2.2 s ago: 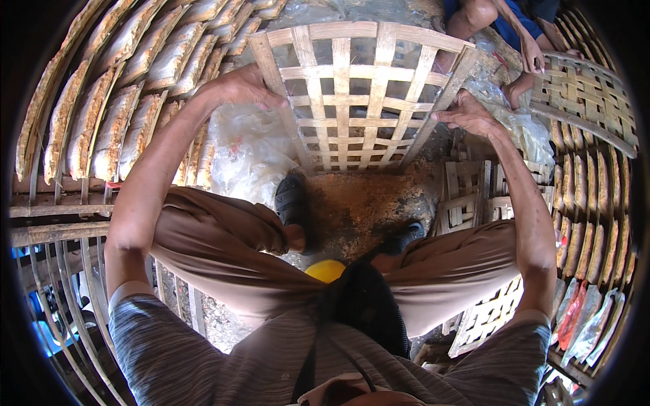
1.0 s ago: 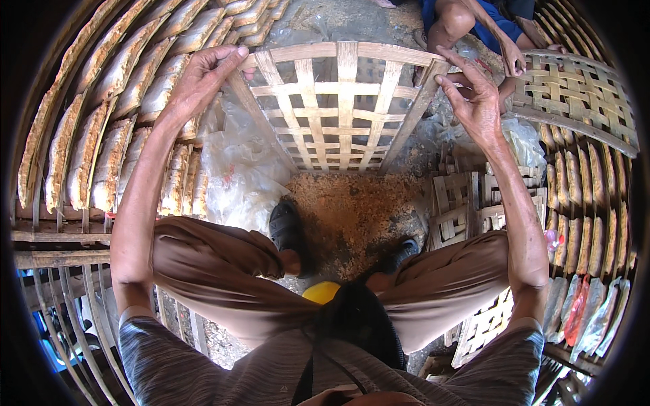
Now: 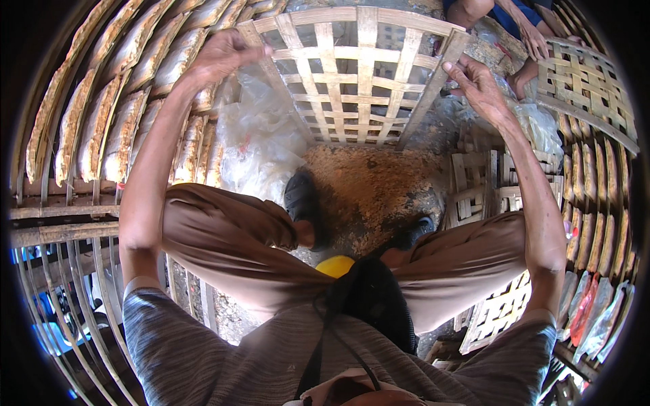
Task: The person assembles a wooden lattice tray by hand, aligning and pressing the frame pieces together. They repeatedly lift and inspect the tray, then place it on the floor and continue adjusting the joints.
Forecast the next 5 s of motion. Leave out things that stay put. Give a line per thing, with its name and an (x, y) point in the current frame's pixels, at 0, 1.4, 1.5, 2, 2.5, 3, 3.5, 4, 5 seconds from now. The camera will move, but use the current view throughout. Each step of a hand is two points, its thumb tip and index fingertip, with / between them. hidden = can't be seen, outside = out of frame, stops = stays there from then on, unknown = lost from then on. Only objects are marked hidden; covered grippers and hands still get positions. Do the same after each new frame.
woven bamboo lattice tray: (355, 89) (317, 98) (318, 97) (320, 105) (308, 102) (300, 103) (336, 74) (346, 18) (308, 58)
left hand: (269, 53)/(258, 46) (365, 27)/(339, 12) (373, 27)/(356, 2) (362, 20)/(347, 0) (320, 6)/outside (314, 10)/(298, 6) outside (215, 14)/(237, 37) (171, 54)/(192, 67)
right hand: (445, 66)/(441, 56) (394, 97)/(391, 93) (402, 81)/(398, 80) (393, 114)/(392, 99) (393, 137)/(391, 129) (388, 134)/(390, 128) (439, 33)/(428, 49) outside (437, 79)/(432, 58)

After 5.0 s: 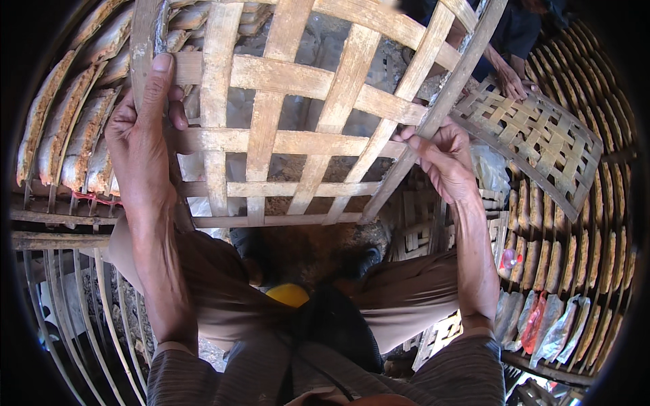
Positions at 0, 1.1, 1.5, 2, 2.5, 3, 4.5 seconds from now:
woven bamboo lattice tray: (303, 101) (327, 102) (323, 98) (338, 108) (341, 90) (343, 96) (319, 94)
left hand: (166, 63)/(182, 84) (194, 54)/(207, 70) (187, 62)/(202, 76) (222, 65)/(230, 90) (207, 67)/(214, 94) (220, 71)/(222, 99) (179, 68)/(190, 85)
right hand: (412, 136)/(410, 113) (461, 133)/(436, 121) (439, 116)/(432, 98) (425, 125)/(424, 114) (424, 121)/(418, 110) (430, 121)/(425, 110) (423, 128)/(412, 117)

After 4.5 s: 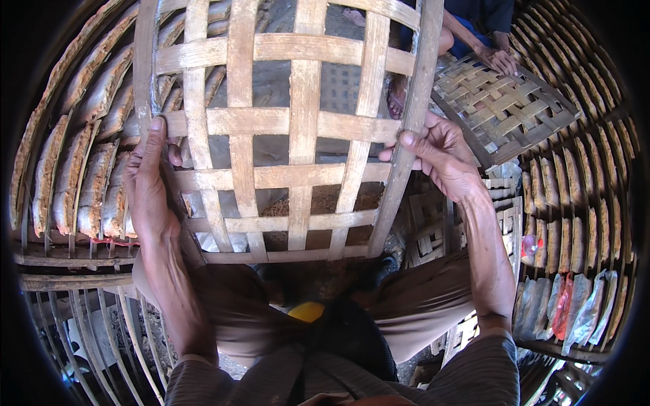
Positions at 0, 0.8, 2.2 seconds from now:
right hand: (401, 133)/(390, 123) (407, 144)/(395, 117) (377, 183)/(376, 150)

